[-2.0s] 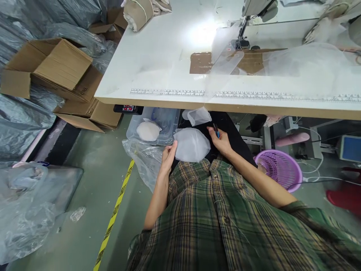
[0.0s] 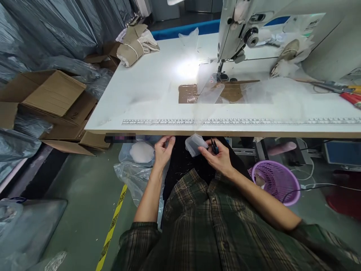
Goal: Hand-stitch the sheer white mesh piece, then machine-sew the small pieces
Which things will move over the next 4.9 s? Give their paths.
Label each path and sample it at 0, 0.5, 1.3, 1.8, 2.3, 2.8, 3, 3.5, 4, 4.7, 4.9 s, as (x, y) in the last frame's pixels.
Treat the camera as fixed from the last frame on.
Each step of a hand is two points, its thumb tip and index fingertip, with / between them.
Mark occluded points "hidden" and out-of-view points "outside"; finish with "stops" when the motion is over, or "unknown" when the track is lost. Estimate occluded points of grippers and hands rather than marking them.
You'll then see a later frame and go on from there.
blue-handled thread snips: (214, 147) (224, 196) (194, 162) (194, 165) (208, 160) (360, 69) (357, 69) (271, 143) (213, 176) (212, 178) (201, 163)
sheer white mesh piece: (196, 145) (205, 211) (191, 194) (188, 193) (187, 171) (293, 93) (293, 87) (283, 98) stops
sheer white mesh piece: hidden (205, 143) (201, 135) (201, 135) (201, 135) (201, 135) (201, 135) (197, 144) (183, 177) (197, 182) (187, 174)
left hand: (174, 138)/(175, 138) (199, 180)/(201, 178) (193, 173)/(192, 171) (193, 173)/(192, 175) (186, 163)/(183, 154) (195, 144)/(189, 137) (193, 140)/(186, 135) (196, 147)/(194, 146) (187, 195)/(187, 198) (197, 169)/(196, 165) (195, 167)/(193, 164)
right hand: (200, 149)/(204, 149) (205, 208)/(207, 206) (194, 163)/(198, 173) (193, 167)/(199, 176) (198, 161)/(201, 165) (329, 70)/(313, 82) (324, 68)/(316, 79) (256, 132)/(245, 135) (198, 179)/(198, 184) (199, 182)/(198, 183) (203, 161)/(201, 171)

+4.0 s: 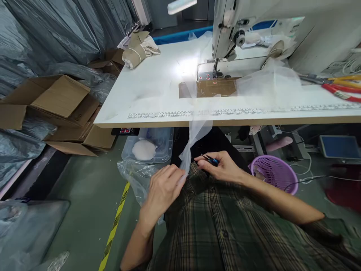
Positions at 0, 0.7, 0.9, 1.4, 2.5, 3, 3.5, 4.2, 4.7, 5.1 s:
blue-handled thread snips: (211, 160) (210, 163) (200, 150) (191, 146) (216, 151) (219, 139) (205, 152) (216, 155) (219, 162) (201, 149)
sheer white mesh piece: (184, 163) (197, 167) (188, 160) (183, 160) (134, 101) (147, 96) stops
sheer white mesh piece: (199, 126) (200, 128) (198, 127) (198, 127) (198, 127) (196, 128) (193, 149) (202, 152) (205, 168) (190, 162)
left hand: (188, 178)/(188, 181) (197, 154)/(196, 153) (195, 153)/(193, 152) (191, 151)/(191, 152) (152, 90)/(149, 83) (187, 133)/(186, 136) (201, 171)/(200, 175) (205, 165)/(199, 155) (204, 156)/(200, 157) (200, 155)/(200, 155)
right hand: (198, 161)/(198, 168) (199, 166)/(198, 169) (202, 148)/(200, 159) (190, 146)/(196, 156) (206, 151)/(210, 158) (208, 139)/(207, 145) (197, 153)/(199, 154) (204, 156)/(205, 161) (208, 165)/(208, 168) (201, 148)/(204, 158)

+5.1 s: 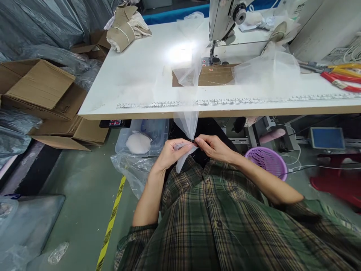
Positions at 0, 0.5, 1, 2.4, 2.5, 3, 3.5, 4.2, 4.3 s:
blue-handled thread snips: (195, 142) (193, 142) (195, 144) (208, 138) (210, 135) (207, 127) (211, 153) (218, 147) (218, 145)
sheer white mesh piece: (184, 154) (183, 155) (181, 151) (132, 90) (130, 91) (139, 85) stops
sheer white mesh piece: (187, 120) (187, 120) (187, 120) (187, 120) (187, 120) (186, 119) (190, 138) (194, 153) (195, 152)
sheer white mesh piece: hidden hidden hidden hidden hidden hidden (189, 95) (183, 116) (183, 116)
left hand: (194, 147)/(194, 148) (191, 146)/(190, 149) (178, 136)/(177, 136) (116, 60)/(110, 54) (109, 64)/(105, 60) (139, 96)/(139, 92) (164, 127)/(167, 125) (199, 146)/(197, 143) (199, 148)/(196, 143)
right hand: (194, 140)/(198, 150) (192, 141)/(198, 150) (185, 148)/(190, 151) (201, 137)/(198, 136) (200, 134)/(199, 129) (193, 129)/(191, 129) (196, 158)/(197, 160) (204, 155)/(203, 154) (203, 151)/(203, 153)

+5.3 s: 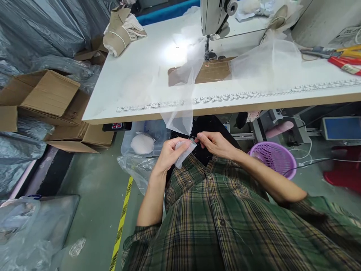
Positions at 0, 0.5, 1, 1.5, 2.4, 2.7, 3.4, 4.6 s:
blue-handled thread snips: (196, 138) (192, 140) (198, 143) (200, 143) (209, 160) (220, 160) (219, 151) (194, 140)
sheer white mesh piece: (184, 152) (182, 154) (181, 156) (184, 150) (172, 136) (179, 141) (128, 97) (137, 89)
sheer white mesh piece: (178, 118) (178, 118) (178, 118) (178, 118) (187, 151) (196, 157) (196, 145) (187, 152)
sheer white mesh piece: hidden hidden hidden hidden hidden hidden (187, 114) (177, 121)
left hand: (191, 144)/(191, 144) (189, 145)/(189, 146) (187, 145)/(188, 146) (183, 142)/(181, 146) (156, 139)/(181, 123) (186, 149)/(183, 131) (129, 78)/(121, 72) (190, 147)/(189, 146)
right hand: (197, 135)/(195, 146) (192, 139)/(195, 150) (190, 152)/(191, 148) (190, 150)/(194, 152) (195, 169)/(202, 170) (207, 169)/(211, 172) (208, 159)/(209, 162) (198, 137)/(197, 151)

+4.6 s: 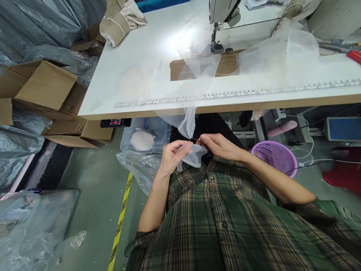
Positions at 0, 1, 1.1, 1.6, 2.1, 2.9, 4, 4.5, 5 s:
blue-handled thread snips: (197, 139) (203, 144) (204, 140) (204, 138) (208, 135) (211, 160) (196, 129) (188, 146) (194, 152)
sheer white mesh piece: (192, 155) (188, 159) (186, 152) (184, 148) (174, 142) stops
sheer white mesh piece: (180, 120) (180, 120) (180, 120) (180, 120) (180, 120) (187, 148) (180, 163) (178, 163) (178, 165)
small sheer white mesh piece: hidden hidden hidden hidden hidden (192, 117) (177, 121) (184, 125) (183, 123)
left hand: (192, 147)/(191, 146) (191, 143)/(191, 143) (188, 142)/(188, 138) (176, 138)/(173, 132) (176, 140)/(163, 123) (186, 140)/(188, 128) (189, 154)/(190, 152) (187, 152)/(187, 154) (185, 154)/(185, 156)
right hand: (201, 137)/(199, 151) (195, 151)/(197, 153) (194, 148)/(197, 149) (194, 142)/(196, 144) (200, 135)/(200, 134) (193, 161)/(190, 162) (196, 126)/(189, 137) (186, 146)/(195, 155) (192, 152)/(201, 161)

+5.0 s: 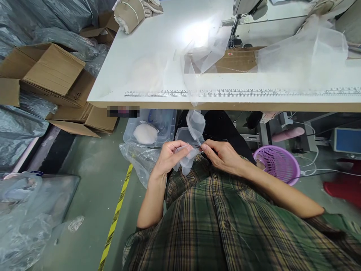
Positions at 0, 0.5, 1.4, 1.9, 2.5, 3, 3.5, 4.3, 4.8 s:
blue-handled thread snips: (201, 148) (200, 144) (213, 134) (217, 148) (227, 138) (238, 131) (207, 138) (211, 139) (217, 123)
sheer white mesh piece: (183, 136) (183, 136) (183, 136) (183, 136) (182, 137) (187, 139) (147, 141) (148, 71) (148, 71)
sheer white mesh piece: (187, 159) (190, 161) (194, 146) (195, 161) (213, 147) (232, 137) (186, 153) (190, 155) (191, 152)
small sheer white mesh piece: (196, 125) (196, 125) (196, 125) (196, 125) (196, 125) (196, 125) (196, 125) (196, 125) (192, 119)
left hand: (193, 149)/(192, 151) (198, 153)/(195, 156) (187, 138)/(185, 133) (192, 157)/(190, 147) (185, 134)/(177, 133) (178, 131)/(174, 134) (144, 134)/(141, 132) (184, 150)/(178, 138) (191, 128)/(184, 125)
right hand: (200, 147)/(207, 157) (197, 147)/(200, 155) (204, 135)/(204, 140) (206, 153)/(206, 157) (217, 143)/(209, 145) (223, 137)/(220, 140) (198, 142)/(197, 144) (199, 146)/(200, 148) (208, 121)/(203, 123)

